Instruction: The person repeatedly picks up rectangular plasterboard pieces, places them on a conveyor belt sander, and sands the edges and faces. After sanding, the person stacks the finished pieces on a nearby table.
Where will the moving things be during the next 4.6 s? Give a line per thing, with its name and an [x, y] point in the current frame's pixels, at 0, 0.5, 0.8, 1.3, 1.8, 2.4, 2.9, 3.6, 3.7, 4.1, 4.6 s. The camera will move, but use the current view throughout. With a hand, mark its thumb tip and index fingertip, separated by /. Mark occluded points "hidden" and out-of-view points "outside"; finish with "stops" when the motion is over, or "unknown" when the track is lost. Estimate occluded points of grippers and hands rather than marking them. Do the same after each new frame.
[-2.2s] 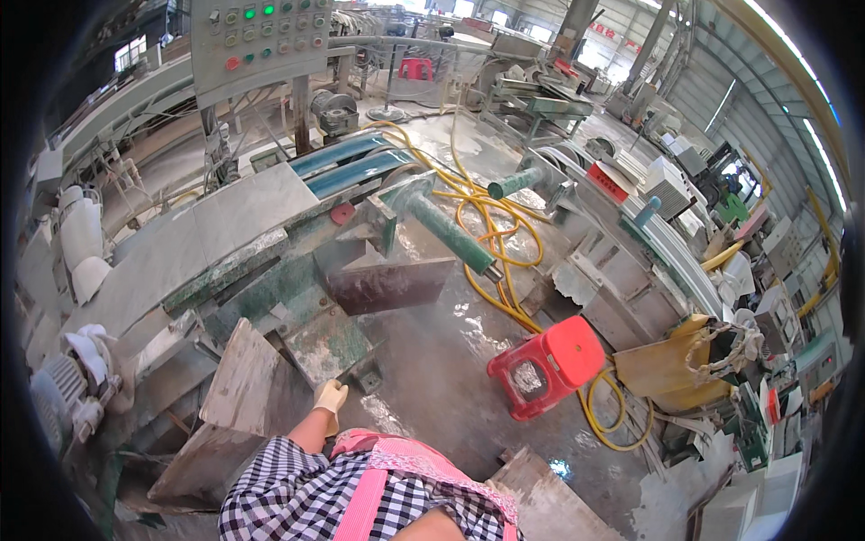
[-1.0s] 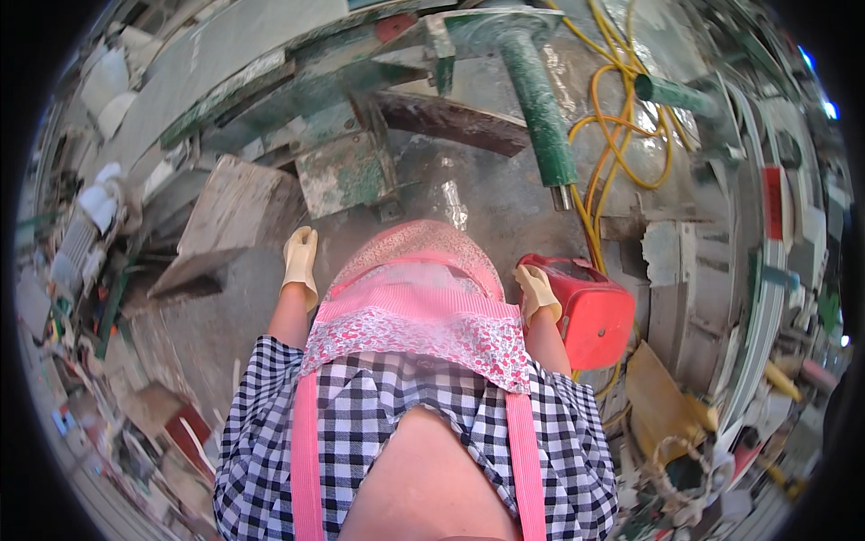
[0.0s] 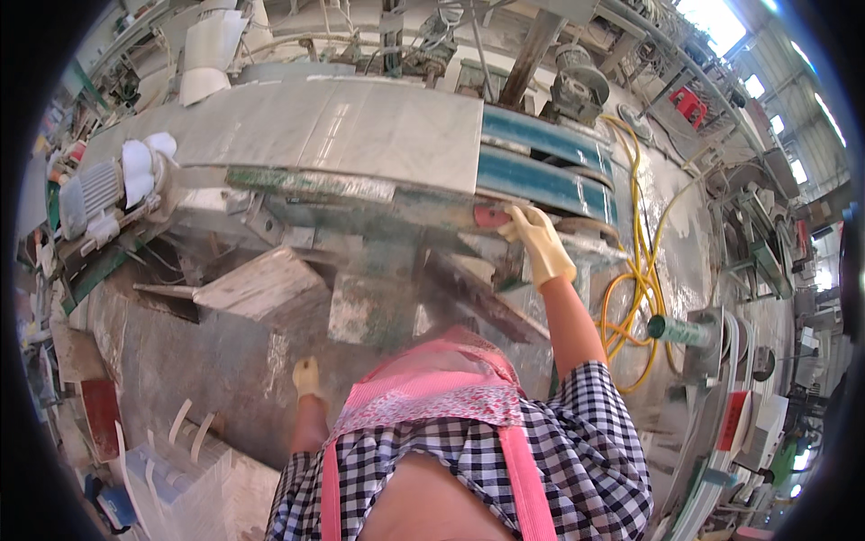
bundle of grey rectangular tiles: [445, 139] [437, 145] [446, 133] [461, 107] [464, 116] [472, 117] [435, 129] [446, 113] stops
left hand: [311, 358]/[308, 360] [311, 363]/[306, 372] [304, 336]/[298, 344] [334, 186]/[332, 180] [430, 142]/[406, 112] [424, 133]/[408, 110] [409, 104]/[409, 108] [394, 138]/[371, 105] [396, 138]/[375, 106] [398, 111]/[399, 108] [364, 134]/[344, 108]
right hand: [512, 209]/[504, 212] [453, 148]/[465, 138] [446, 137]/[460, 137] [461, 139]/[461, 124] [468, 146]/[468, 122] [470, 150]/[474, 124] [451, 135]/[449, 120] [457, 142]/[456, 119] [457, 142]/[457, 117] [447, 134]/[457, 117] [445, 141]/[460, 119]

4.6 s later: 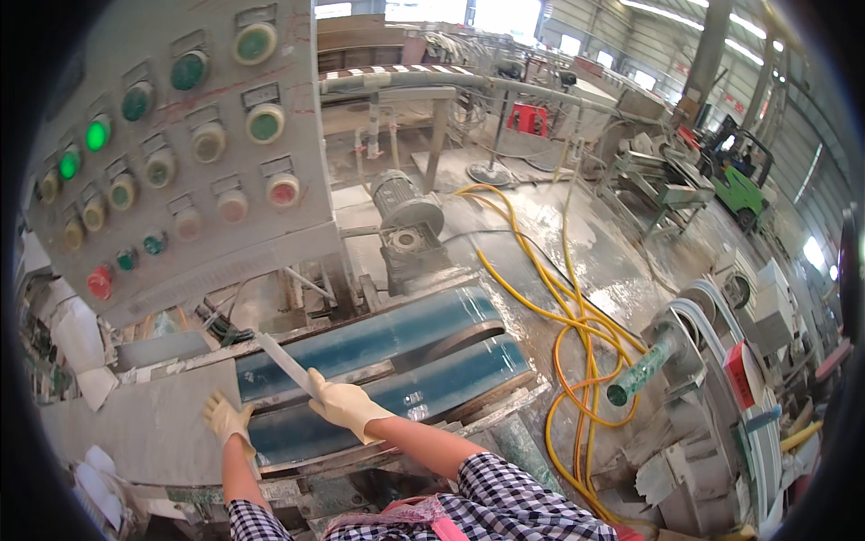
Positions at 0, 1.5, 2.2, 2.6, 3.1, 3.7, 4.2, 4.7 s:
bundle of grey rectangular tiles: [297, 375] [310, 379] [307, 381] [316, 379] [313, 383] [322, 436] [338, 422] [341, 429]
left hand: [248, 407]/[216, 389] [219, 419]/[189, 403] [258, 392]/[259, 390] [289, 372]/[294, 367] [294, 380]/[295, 373] [267, 444]/[270, 418] [265, 430]/[271, 409] [254, 443]/[261, 421]
right hand: [314, 403]/[314, 367] [323, 405]/[328, 369] [317, 406]/[323, 369] [323, 406]/[329, 367] [338, 410]/[330, 380] [370, 422]/[334, 394] [406, 408]/[405, 363] [390, 429]/[397, 376]

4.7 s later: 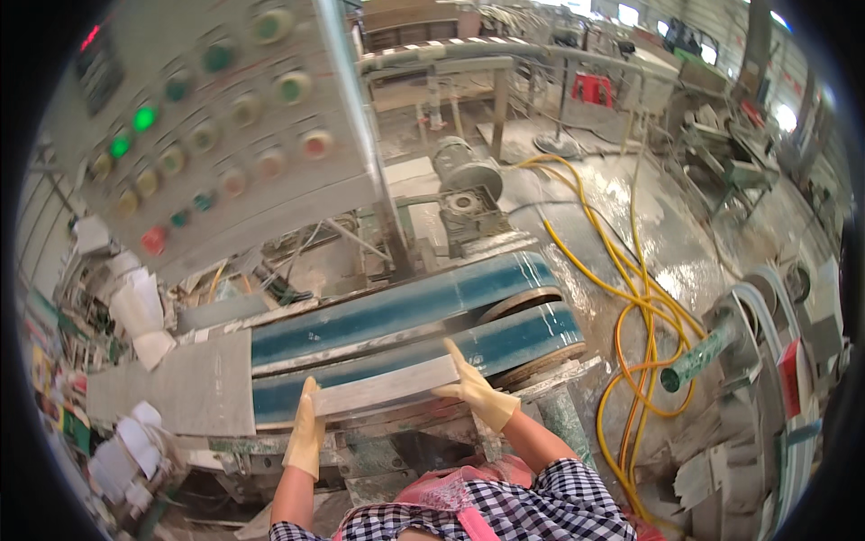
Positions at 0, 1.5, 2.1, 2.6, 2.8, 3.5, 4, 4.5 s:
bundle of grey rectangular tiles: [387, 388] [376, 475] outside outside outside hidden hidden hidden
left hand: [299, 396]/[310, 377] [331, 519]/[325, 491] outside unknown
right hand: [434, 392]/[448, 340] [418, 448]/[413, 436] outside outside outside unknown

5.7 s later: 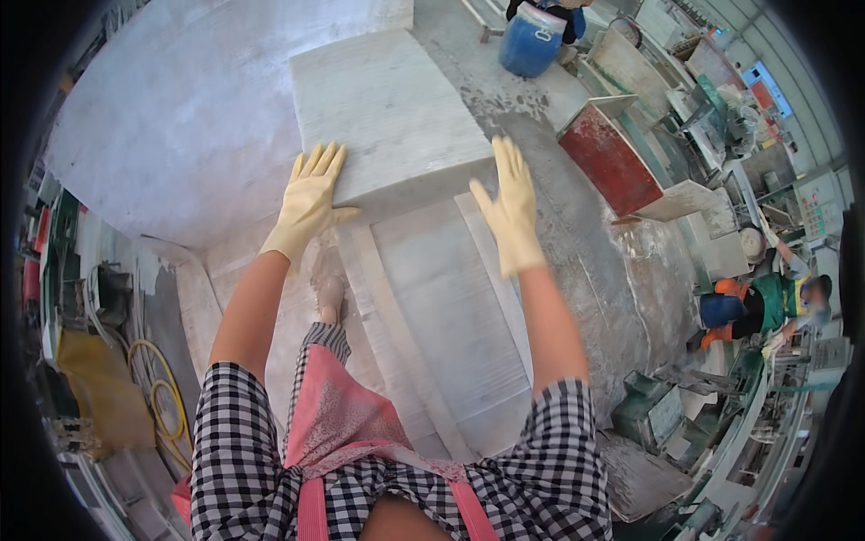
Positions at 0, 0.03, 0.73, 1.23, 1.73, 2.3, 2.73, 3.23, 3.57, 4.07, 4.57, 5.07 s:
left hand: [351, 210]/[340, 143] [351, 211]/[340, 144] [402, 276]/[404, 245] [397, 283]/[402, 248] [397, 280]/[401, 246] [406, 279]/[406, 244] [408, 273]/[406, 241] [390, 268]/[393, 248] [307, 391]/[307, 385] [329, 404]/[332, 399] [427, 473]/[426, 460] outside
right hand: [469, 181]/[489, 137] [474, 201]/[491, 160] [512, 251]/[518, 228] [453, 168]/[465, 160] [452, 169]/[471, 160] [454, 178]/[471, 167] [516, 237]/[523, 214] [491, 523]/[487, 522] [444, 539]/[442, 535] outside outside outside

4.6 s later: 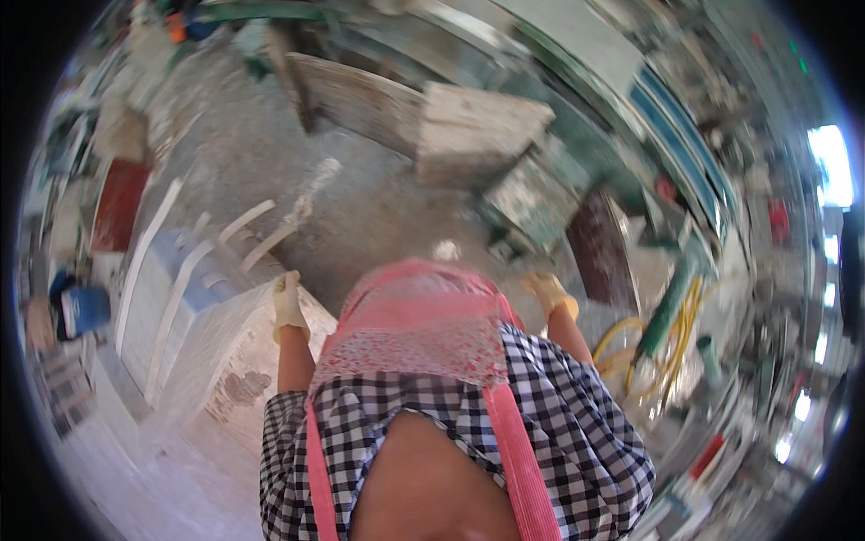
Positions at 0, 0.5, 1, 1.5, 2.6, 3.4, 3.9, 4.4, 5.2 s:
bundle of grey rectangular tiles: [612, 61] [612, 61] [612, 61] [612, 61] [618, 55] [626, 55] [611, 43] [608, 42] [600, 30]
left hand: [292, 273]/[294, 274] [370, 194]/[371, 195] [509, 54]/[510, 57] [559, 28]/[556, 15] [556, 31]/[553, 16] [601, 61]/[599, 38] [598, 21]/[589, 25] [578, 43]/[574, 21] [586, 17]/[582, 13]
right hand: [530, 281]/[525, 280] [570, 267]/[563, 270] [602, 289]/[593, 289] [653, 121]/[646, 127] [611, 64]/[620, 61] [621, 71]/[628, 64] [610, 56]/[612, 53] [603, 58]/[615, 57] [595, 43]/[611, 45]

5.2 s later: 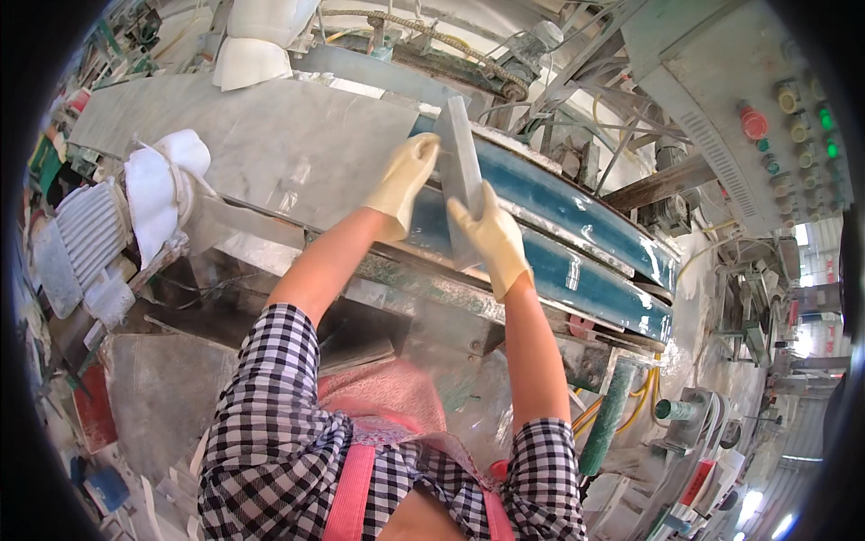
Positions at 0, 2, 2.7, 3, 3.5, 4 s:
bundle of grey rectangular tiles: [461, 173] [465, 180] [465, 189] [435, 221] [437, 219] [444, 221]
left hand: [436, 150]/[432, 139] [406, 153]/[407, 154] [453, 160]/[456, 153] [398, 225]/[406, 191] [372, 217]/[368, 160] [378, 219]/[369, 168]
right hand: [455, 206]/[486, 181] [460, 206]/[494, 188] [462, 234]/[492, 186] [475, 262]/[467, 205] [490, 265]/[526, 232] [495, 263]/[514, 239]

